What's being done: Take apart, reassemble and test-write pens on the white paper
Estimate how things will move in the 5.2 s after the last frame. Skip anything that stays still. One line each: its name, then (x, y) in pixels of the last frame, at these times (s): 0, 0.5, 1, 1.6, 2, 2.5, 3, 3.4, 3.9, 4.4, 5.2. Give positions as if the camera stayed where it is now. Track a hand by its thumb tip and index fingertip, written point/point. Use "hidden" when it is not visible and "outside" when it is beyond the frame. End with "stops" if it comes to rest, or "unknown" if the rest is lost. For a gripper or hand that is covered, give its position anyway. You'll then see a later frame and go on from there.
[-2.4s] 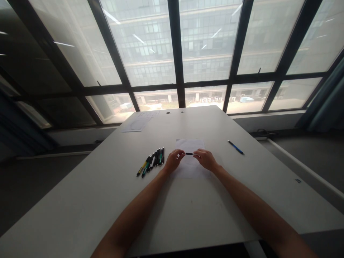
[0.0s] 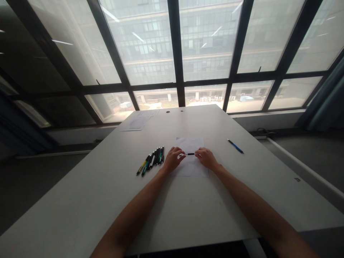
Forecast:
pen barrel with black grip: (192, 154) (194, 153) (198, 151) (200, 151) (199, 151) (194, 153) (205, 149) (210, 145) (211, 147) (204, 149) (202, 152)
left hand: (186, 156)/(186, 155) (184, 155)/(184, 155) (182, 154)/(183, 154) (185, 156)/(184, 156) (183, 154)/(183, 153) (185, 155)/(184, 156) (183, 154)/(182, 154) (183, 154)/(183, 155) (184, 155)/(183, 156) (183, 154)/(183, 155) (173, 152)/(178, 148)
right hand: (196, 155)/(195, 155) (198, 155)/(196, 154) (203, 152)/(200, 152) (204, 152)/(202, 151) (204, 152)/(201, 152) (199, 153)/(196, 153) (210, 150)/(208, 149) (212, 149)/(212, 147) (212, 149)/(214, 150) (207, 150)/(207, 150) (214, 147)/(211, 146)

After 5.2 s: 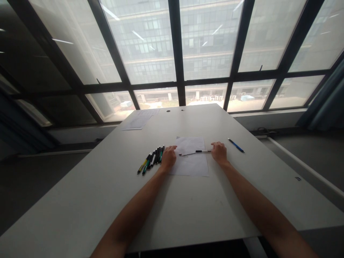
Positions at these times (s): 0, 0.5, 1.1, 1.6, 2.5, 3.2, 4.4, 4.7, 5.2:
thin pen ink refill: (189, 154) (189, 154) (189, 154) (190, 153) (191, 157) (196, 147) (190, 150) stops
left hand: (173, 150)/(178, 147) (174, 153)/(178, 151) (180, 152)/(182, 151) (185, 156)/(185, 155) (185, 157)/(186, 158) (185, 157)/(186, 157) (182, 151)/(183, 152) (183, 151)/(183, 152) (185, 152)/(185, 153)
right hand: (214, 146)/(211, 145) (214, 147)/(212, 147) (210, 146)/(209, 146) (203, 149)/(200, 148) (197, 156)/(196, 157) (202, 148)/(199, 147) (199, 150)/(197, 152) (199, 150)/(197, 152) (196, 151)/(195, 153)

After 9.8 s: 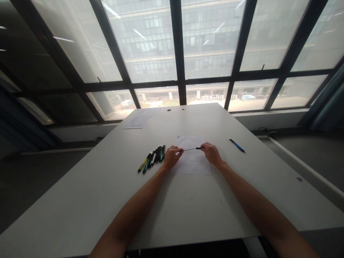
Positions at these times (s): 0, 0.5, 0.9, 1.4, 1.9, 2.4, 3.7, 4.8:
pen barrel with black grip: (199, 148) (193, 153) (191, 153) stops
right hand: (202, 149)/(201, 149) (196, 152)/(194, 153) (194, 153)/(193, 154) (193, 154)/(192, 154) stops

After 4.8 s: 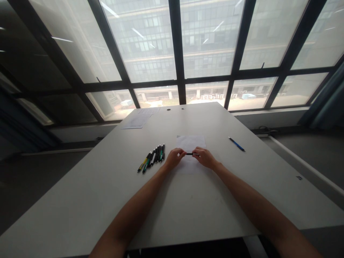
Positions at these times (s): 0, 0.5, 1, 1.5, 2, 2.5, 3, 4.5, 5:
pen barrel with black grip: (190, 154) (190, 154) (190, 152) (190, 152) (191, 152) (191, 151) (195, 146) (212, 148) (212, 146)
left hand: (186, 153)/(184, 156) (186, 153)/(185, 156) (186, 153)/(185, 152) (185, 152)/(185, 154) (186, 152)/(185, 154) (186, 152)/(185, 152) (186, 152)/(185, 152) (179, 151)/(183, 149) (183, 153)/(184, 149)
right hand: (194, 155)/(192, 155) (194, 155)/(192, 155) (194, 153)/(195, 154) (193, 154)/(194, 153) (193, 153)/(194, 153) (195, 152)/(195, 151) (206, 140)/(203, 142) (222, 137)/(218, 146) (222, 137)/(208, 141)

